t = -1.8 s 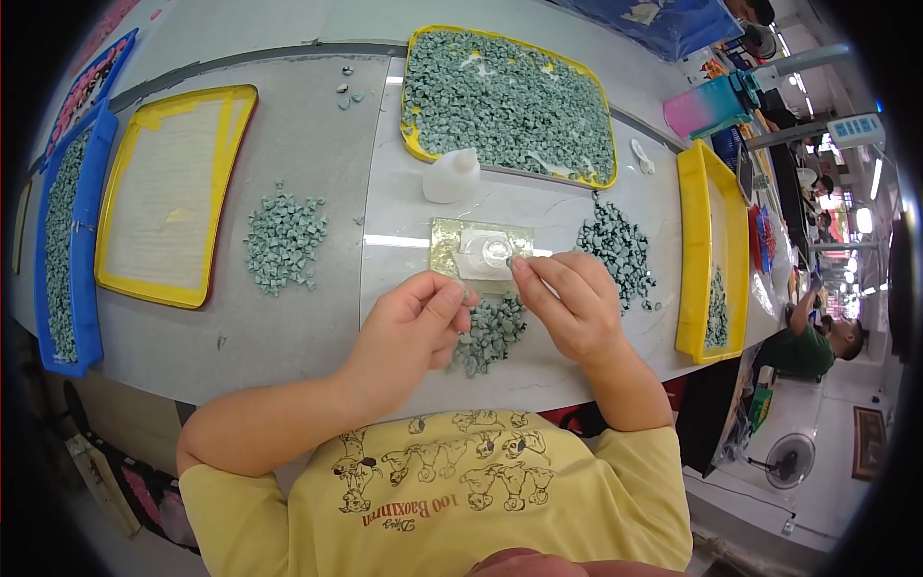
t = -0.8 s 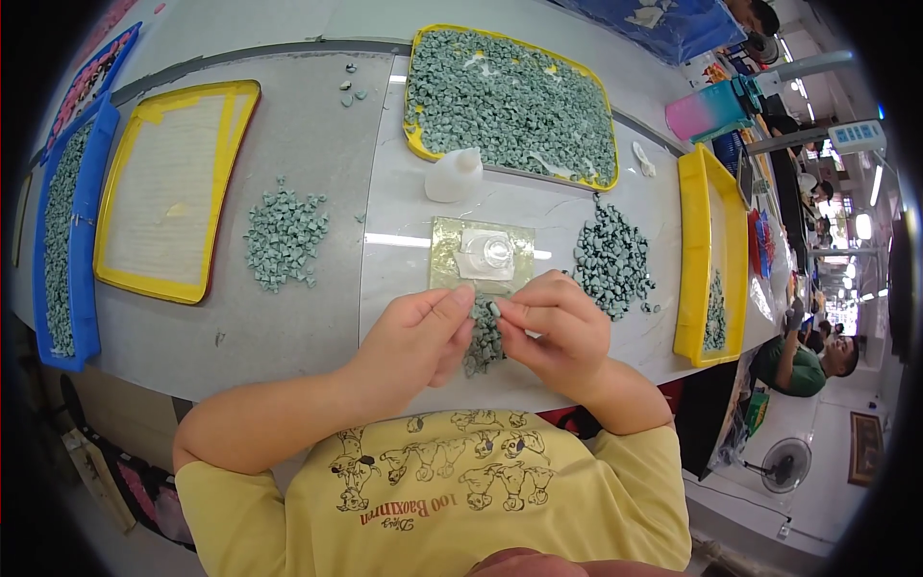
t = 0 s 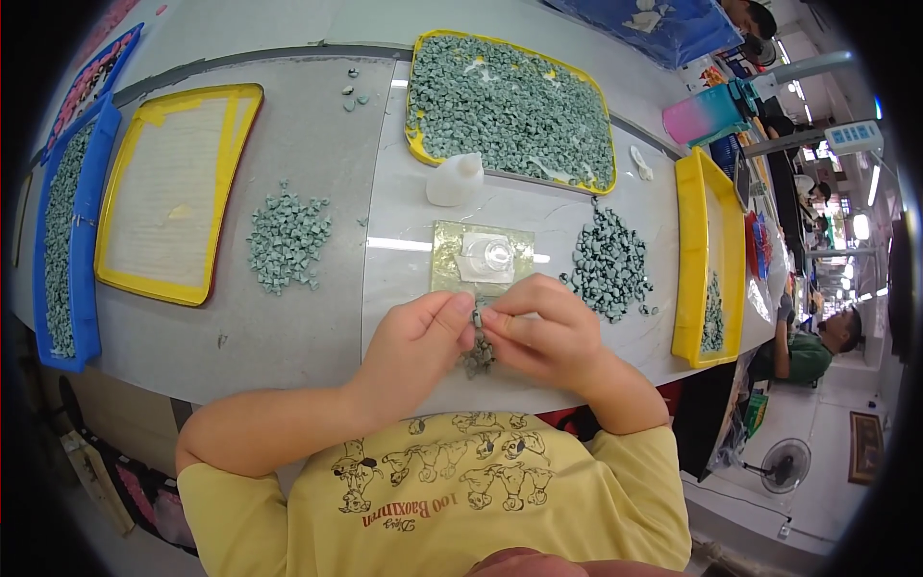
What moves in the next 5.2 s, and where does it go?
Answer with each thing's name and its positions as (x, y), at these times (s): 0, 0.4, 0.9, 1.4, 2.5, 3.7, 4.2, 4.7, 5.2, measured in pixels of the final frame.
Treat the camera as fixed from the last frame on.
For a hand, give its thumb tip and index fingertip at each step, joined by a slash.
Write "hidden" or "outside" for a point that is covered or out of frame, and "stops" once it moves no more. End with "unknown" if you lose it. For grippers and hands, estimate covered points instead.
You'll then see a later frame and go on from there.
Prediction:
small green and black plastic piece: hidden (567, 272) (533, 286) (497, 317) (508, 263) (684, 503) hidden (752, 496) (691, 405)
handful of small green plastic pieces: hidden hidden hidden hidden hidden (474, 568) outside (631, 576) (602, 465)
left hand: (463, 295)/(462, 339) (478, 309)/(483, 344) (486, 300)/(497, 306) (481, 317)/(494, 330) (470, 307)/(483, 300) (478, 521)/(517, 531) unknown
right hand: (493, 323)/(492, 314) (575, 278)/(572, 266) (550, 291)/(551, 273) (501, 331)/(508, 311) (528, 292)/(522, 265) (679, 507)/(705, 506) outside/(792, 571) (809, 512)/(816, 501) (806, 429)/(810, 419)

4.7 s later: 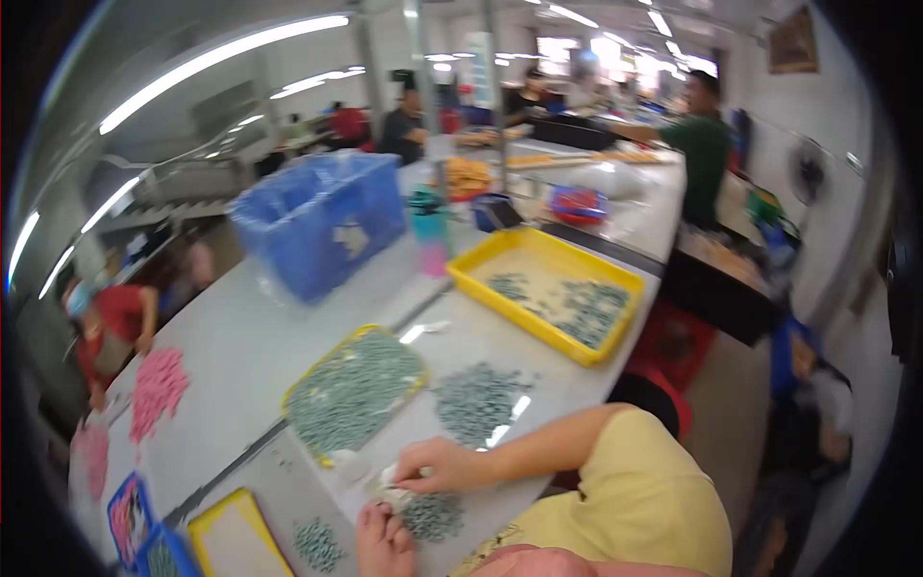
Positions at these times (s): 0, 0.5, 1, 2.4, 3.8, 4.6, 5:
small green and black plastic piece: (328, 505) (336, 494) (342, 486) (334, 506) hidden hidden hidden
handful of small green plastic pieces: (320, 536) (333, 520) (343, 507) hidden hidden hidden hidden
left hand: (377, 509)/(385, 509) (389, 470)/(392, 470) (337, 490)/(343, 498) (327, 506)/(337, 515) (342, 498)/(352, 498) (343, 502)/(349, 502) (339, 505)/(342, 500)
right hand: (406, 488)/(399, 482) (411, 450)/(408, 445) (352, 486)/(341, 482) (345, 511)/(335, 506) (350, 494)/(339, 490) (351, 496)/(342, 494) (354, 487)/(340, 483)

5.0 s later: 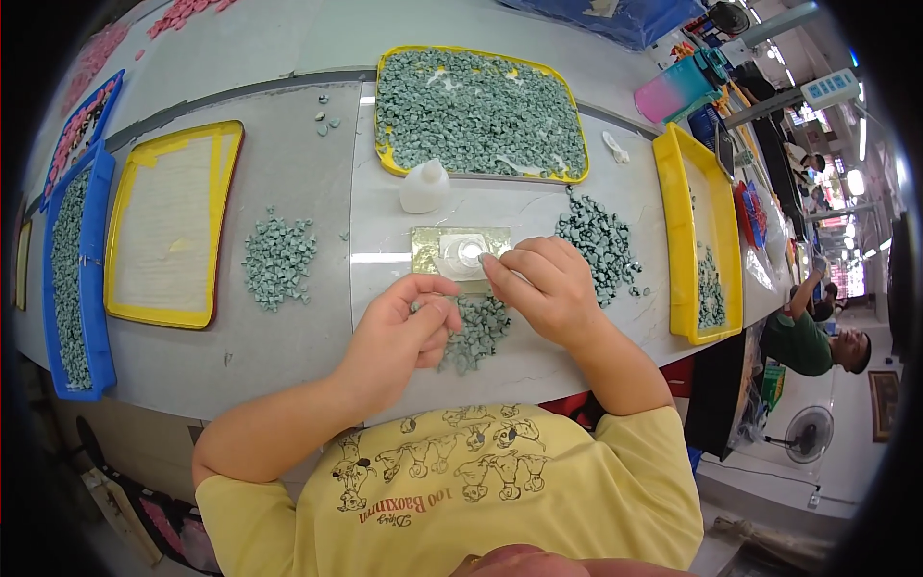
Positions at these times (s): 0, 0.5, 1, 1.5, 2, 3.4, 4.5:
small green and black plastic piece: (482, 260) (500, 250) (474, 285) (443, 305) (421, 308) hidden hidden
small green and black plastic piece: hidden hidden hidden hidden hidden (470, 312) (475, 247)
left hand: (445, 306)/(456, 297) (436, 292)/(452, 288) (432, 279)/(437, 306) (429, 284)/(436, 317) (404, 296)/(404, 325) (454, 308)/(464, 316) (436, 287)/(451, 283)
right hand: (502, 283)/(493, 261) (510, 255)/(515, 257) (482, 294)/(489, 288) (459, 319)/(457, 312) (439, 319)/(430, 306) (486, 318)/(485, 304) (503, 273)/(487, 244)

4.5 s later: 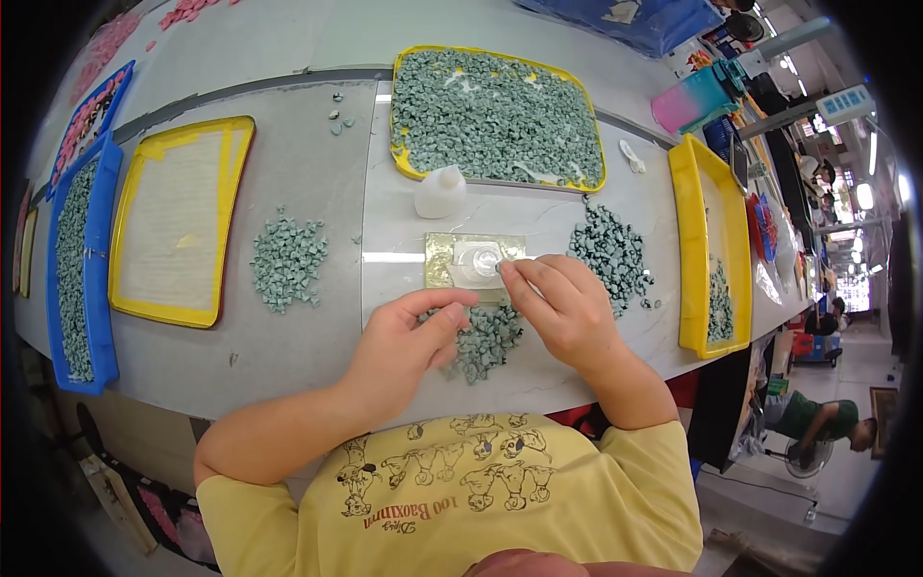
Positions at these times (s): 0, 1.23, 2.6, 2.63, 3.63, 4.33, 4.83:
small green and black plastic piece: (499, 268) (461, 308) hidden hidden hidden hidden hidden
small green and black plastic piece: hidden hidden hidden hidden (549, 269) (508, 306) (517, 258)
left hand: (458, 310)/(473, 304) (447, 300)/(448, 327) (475, 303)/(484, 307) (475, 302)/(485, 309) (508, 308)/(527, 310) (496, 311)/(508, 309) (472, 301)/(488, 292)
right hand: (526, 296)/(513, 267) (479, 329)/(473, 315) (566, 273)/(567, 265) (566, 271)/(567, 262) (571, 285)/(562, 264) (527, 324)/(524, 304) (537, 287)/(531, 263)

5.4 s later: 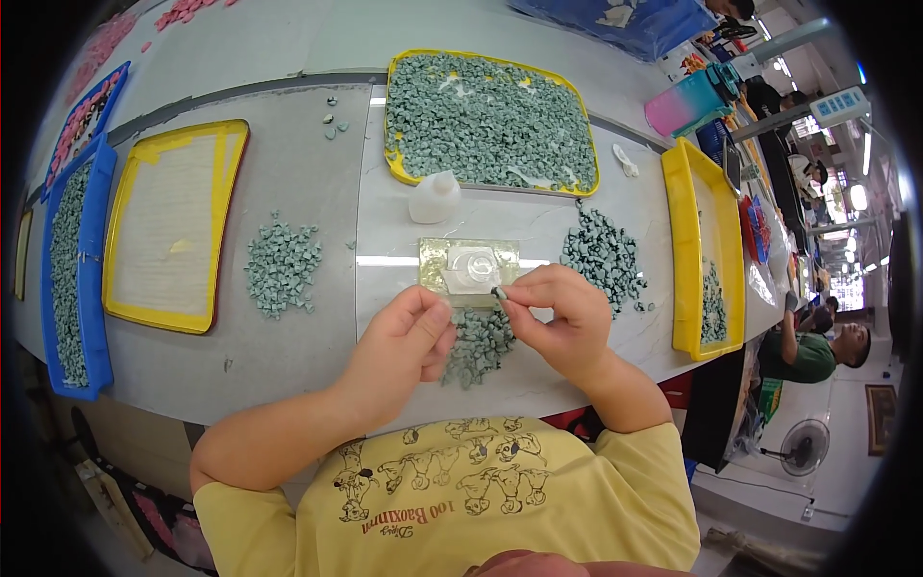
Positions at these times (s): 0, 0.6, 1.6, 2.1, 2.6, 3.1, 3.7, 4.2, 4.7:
small green and black plastic piece: (499, 293) (464, 318) hidden hidden hidden hidden hidden hidden hidden
small green and black plastic piece: hidden hidden hidden hidden (484, 329) (488, 330) (505, 323) (516, 315) (553, 290)
left hand: (444, 304)/(445, 320) (447, 304)/(450, 332) (468, 307)/(460, 329) (481, 311)/(472, 331) (472, 315)/(467, 338) (465, 315)/(468, 343) (470, 298)/(473, 337) (484, 290)/(486, 327) (495, 283)/(498, 313)
right hand: (507, 307)/(508, 295) (477, 338)/(475, 326) (545, 283)/(536, 267) (501, 333)/(504, 301) (490, 338)/(485, 317) (493, 336)/(480, 316) (507, 329)/(493, 310) (520, 320)/(506, 301) (559, 283)/(542, 307)

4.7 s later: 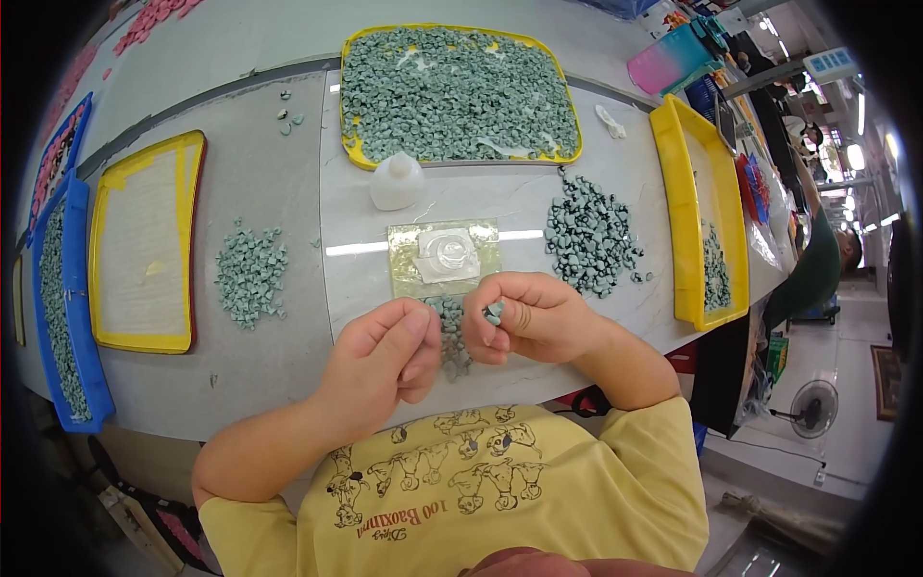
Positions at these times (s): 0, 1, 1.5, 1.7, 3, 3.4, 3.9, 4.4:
small green and black plastic piece: (493, 312) (435, 355) (433, 355) (433, 349) (434, 332) (438, 329) (483, 331) (499, 312)
left hand: (419, 308)/(428, 343) (428, 358)/(431, 331) (425, 366)/(423, 344) (424, 366)/(422, 338) (418, 329)/(434, 365) (440, 344)/(439, 347) (475, 330)/(473, 346) (485, 307)/(497, 340)
right hand: (500, 303)/(481, 333) (455, 350)/(452, 338) (447, 349)/(446, 343) (446, 346)/(442, 341) (471, 351)/(443, 327) (467, 351)/(448, 332) (493, 334)/(494, 323) (518, 321)/(512, 301)

